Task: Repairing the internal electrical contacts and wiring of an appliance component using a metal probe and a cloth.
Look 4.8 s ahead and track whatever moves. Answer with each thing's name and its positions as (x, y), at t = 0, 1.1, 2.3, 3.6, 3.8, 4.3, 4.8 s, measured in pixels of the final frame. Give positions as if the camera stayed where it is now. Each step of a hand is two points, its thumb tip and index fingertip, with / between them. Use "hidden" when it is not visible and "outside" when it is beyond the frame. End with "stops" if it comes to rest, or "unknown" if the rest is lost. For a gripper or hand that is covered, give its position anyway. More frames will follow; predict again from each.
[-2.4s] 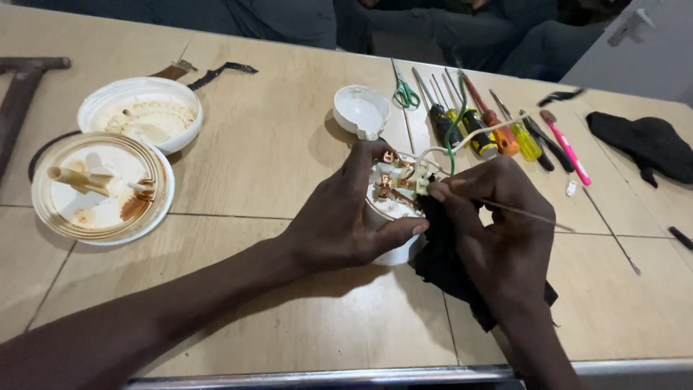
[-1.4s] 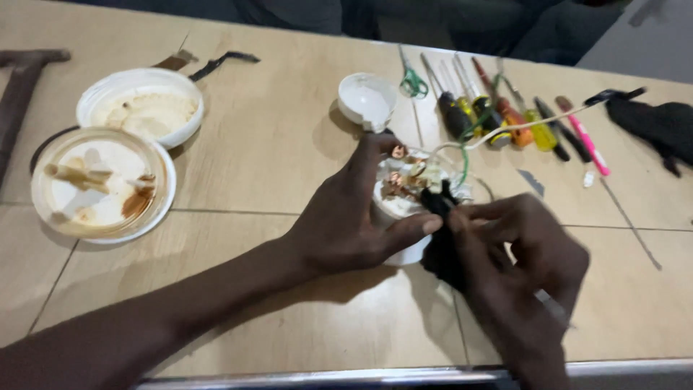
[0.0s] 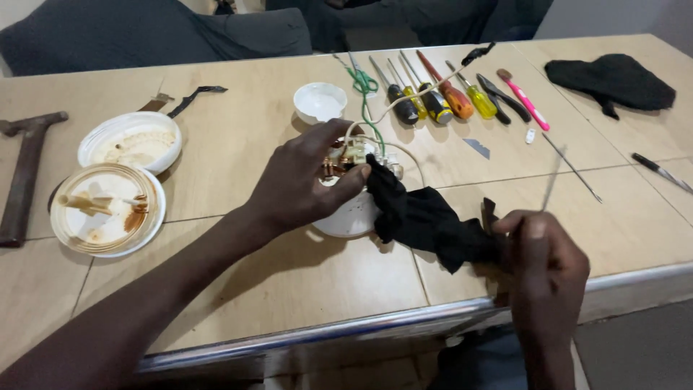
black cleaning rag: (431, 222) (388, 218) (382, 212) (382, 210) (378, 218) (380, 218) (402, 224)
thin metal probe: (548, 195) hidden hidden (374, 188) (379, 191) (390, 197) (402, 203)
left hand: (367, 171)/(357, 131) (370, 203)/(357, 140) (367, 202)/(355, 138) (362, 205)/(352, 142) (359, 202)/(352, 141) (363, 202)/(353, 146) (364, 205)/(353, 139)
right hand: (539, 218)/(499, 234) (417, 247)/(386, 179) (395, 200)/(376, 183) (405, 209)/(392, 200) (389, 223)/(377, 179) (382, 218)/(382, 178) (440, 240)/(425, 215)

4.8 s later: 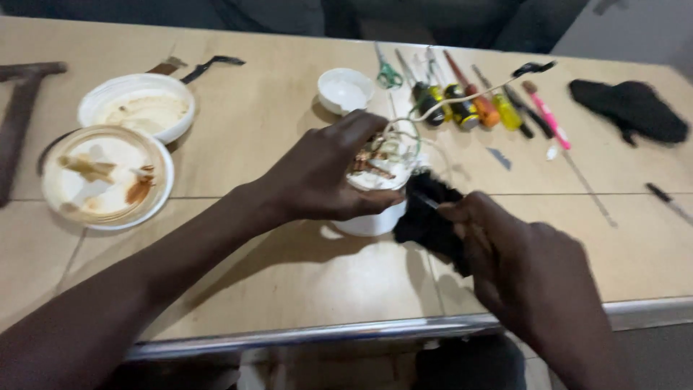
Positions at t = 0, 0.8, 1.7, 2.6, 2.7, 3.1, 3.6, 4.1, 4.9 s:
black cleaning rag: (431, 225) (451, 221) (429, 216) (430, 222) (430, 218) (432, 221) (431, 218) (428, 216) (428, 206)
thin metal probe: (433, 204) (565, 199) (502, 203) (495, 204) (493, 205) (490, 215) (498, 195) (495, 210) (479, 232)
left hand: (396, 202)/(391, 130) (396, 211)/(386, 129) (404, 212)/(380, 138) (403, 215)/(382, 137) (405, 214)/(382, 135) (402, 212)/(381, 134) (403, 209)/(381, 133) (406, 210)/(381, 129) (404, 216)/(382, 131)
right hand: (470, 246)/(456, 219) (572, 210)/(557, 248) (470, 176)/(429, 196) (466, 189)/(448, 184) (462, 189)/(440, 185) (455, 203)/(434, 203) (469, 179)/(446, 181) (443, 184)/(439, 182) (431, 202)/(456, 223)

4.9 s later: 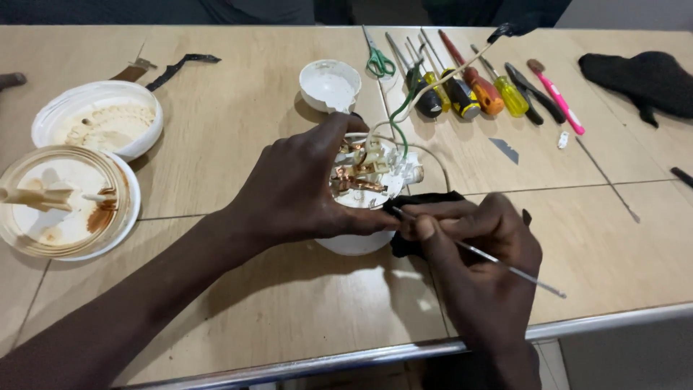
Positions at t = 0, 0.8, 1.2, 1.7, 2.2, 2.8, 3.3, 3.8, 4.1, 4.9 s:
white appliance housing with copper contacts and wires: (365, 193) (358, 189) (358, 189) (361, 187) (363, 187) (371, 203) stops
black cleaning rag: (417, 222) (409, 229) (407, 227) (418, 220) (418, 220) (428, 216) (422, 223) (438, 213) (430, 223) (427, 233)
thin metal probe: (479, 252) (474, 256) (473, 260) (477, 273) (573, 280) (556, 224) (506, 207) (529, 220) (516, 203) (528, 193)
left hand: (393, 230)/(363, 133) (374, 228)/(360, 139) (375, 230)/(358, 141) (372, 232)/(355, 138) (378, 232)/(356, 139) (378, 257)/(378, 143) (383, 246)/(370, 143) (385, 247)/(373, 146) stops
right hand: (421, 218)/(451, 241) (423, 216)/(447, 239) (420, 217)/(453, 241) (424, 242)/(452, 252) (500, 257)/(500, 253) (453, 224)/(454, 203) (423, 193)/(422, 193) (450, 202)/(438, 195) (424, 189)/(426, 188) (418, 192)/(416, 207)

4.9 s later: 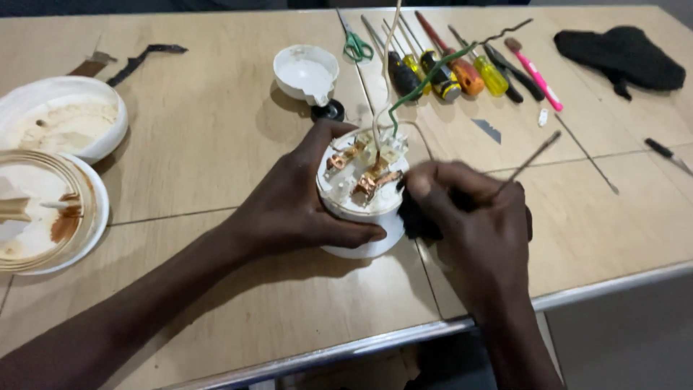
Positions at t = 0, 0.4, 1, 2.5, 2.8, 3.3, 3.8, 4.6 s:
white appliance housing with copper contacts and wires: (363, 193) (362, 195) (356, 190) (362, 188) (360, 189) (362, 186) (367, 192) (373, 203)
black cleaning rag: (420, 219) (429, 214) (403, 219) (434, 242) (416, 227) (400, 223) (445, 246) (455, 250)
thin metal probe: (520, 170) (454, 218) (427, 226) hidden hidden (415, 236) (451, 189) (477, 158)
left hand: (378, 239)/(359, 137) (378, 240)/(361, 141) (387, 252)/(348, 138) (393, 245)/(346, 143) (393, 245)/(349, 135) (384, 232)/(345, 134) (379, 247)/(355, 140) (378, 255)/(379, 155)
right hand: (408, 177)/(407, 192) (399, 199)/(400, 178) (401, 187)/(395, 170) (473, 217)/(456, 175) (407, 213)/(434, 173) (385, 214)/(389, 189) (438, 174)/(426, 153) (416, 198)/(405, 175)

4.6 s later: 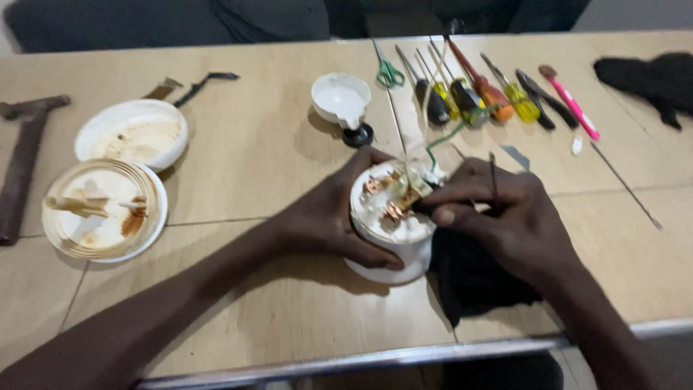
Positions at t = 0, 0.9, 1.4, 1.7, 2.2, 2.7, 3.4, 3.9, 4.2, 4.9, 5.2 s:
white appliance housing with copper contacts and wires: (392, 220) (403, 216) (401, 219) (397, 217) (397, 214) stops
black cleaning rag: (471, 271) (495, 250) stops
thin metal probe: (494, 184) (615, 233) (473, 305) (465, 291) (465, 270) (476, 276) (422, 266) (416, 264) (423, 258) (417, 256) (427, 257)
left hand: (393, 267)/(400, 177) (413, 260)/(387, 160) (414, 280)/(384, 162) (407, 274)/(376, 177) (411, 261)/(373, 170) (411, 266)/(375, 174) (397, 263)/(385, 168) (400, 260)/(385, 172) (397, 259)/(379, 171) (398, 259)/(379, 171) (400, 264)/(384, 171)
right hand: (434, 218)/(425, 197) (668, 209)/(588, 184) (440, 278)/(450, 276) (430, 274)/(424, 254) (481, 295)/(481, 287) (490, 292)/(474, 264) (485, 309)/(453, 284) (449, 319)/(434, 266) (447, 320)/(438, 266) (436, 313)/(434, 248) (430, 310)/(432, 280)

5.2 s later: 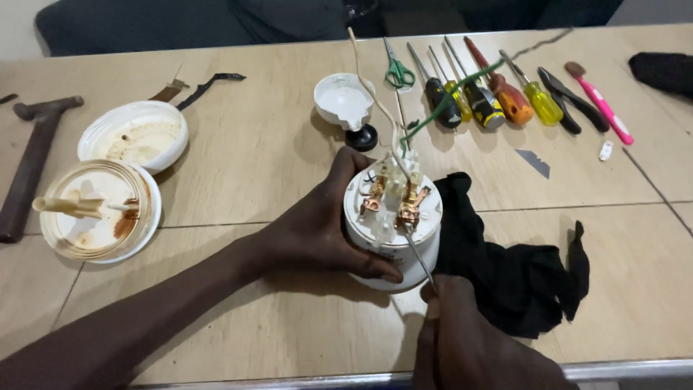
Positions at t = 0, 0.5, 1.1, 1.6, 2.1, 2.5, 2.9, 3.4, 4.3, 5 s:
white appliance housing with copper contacts and wires: (393, 221) (389, 223) (389, 225) (397, 229) (395, 233) stops
black cleaning rag: (507, 271) (507, 271) (507, 271) (507, 271) (507, 271) (509, 256) (477, 268) (483, 261) stops
thin metal probe: (427, 271) (416, 265) (416, 263) (415, 278) (548, 259) (592, 266) (575, 257) (485, 281) (492, 289) hidden
left hand: (391, 280)/(379, 177) (386, 283)/(373, 181) (385, 283)/(369, 181) (386, 284)/(387, 185) (378, 285)/(397, 163) (377, 296)/(390, 181) (380, 293)/(391, 180) (381, 294)/(392, 180) (380, 291)/(391, 176) (378, 297)/(384, 179)
right hand: (427, 329)/(432, 296) (427, 293)/(417, 281) (424, 289)/(417, 284) (419, 318)/(419, 312) (485, 306)/(533, 257) (542, 258)/(554, 248) (507, 250)/(527, 230) (494, 306)/(474, 249) (496, 301)/(483, 264) (543, 289)/(529, 277)

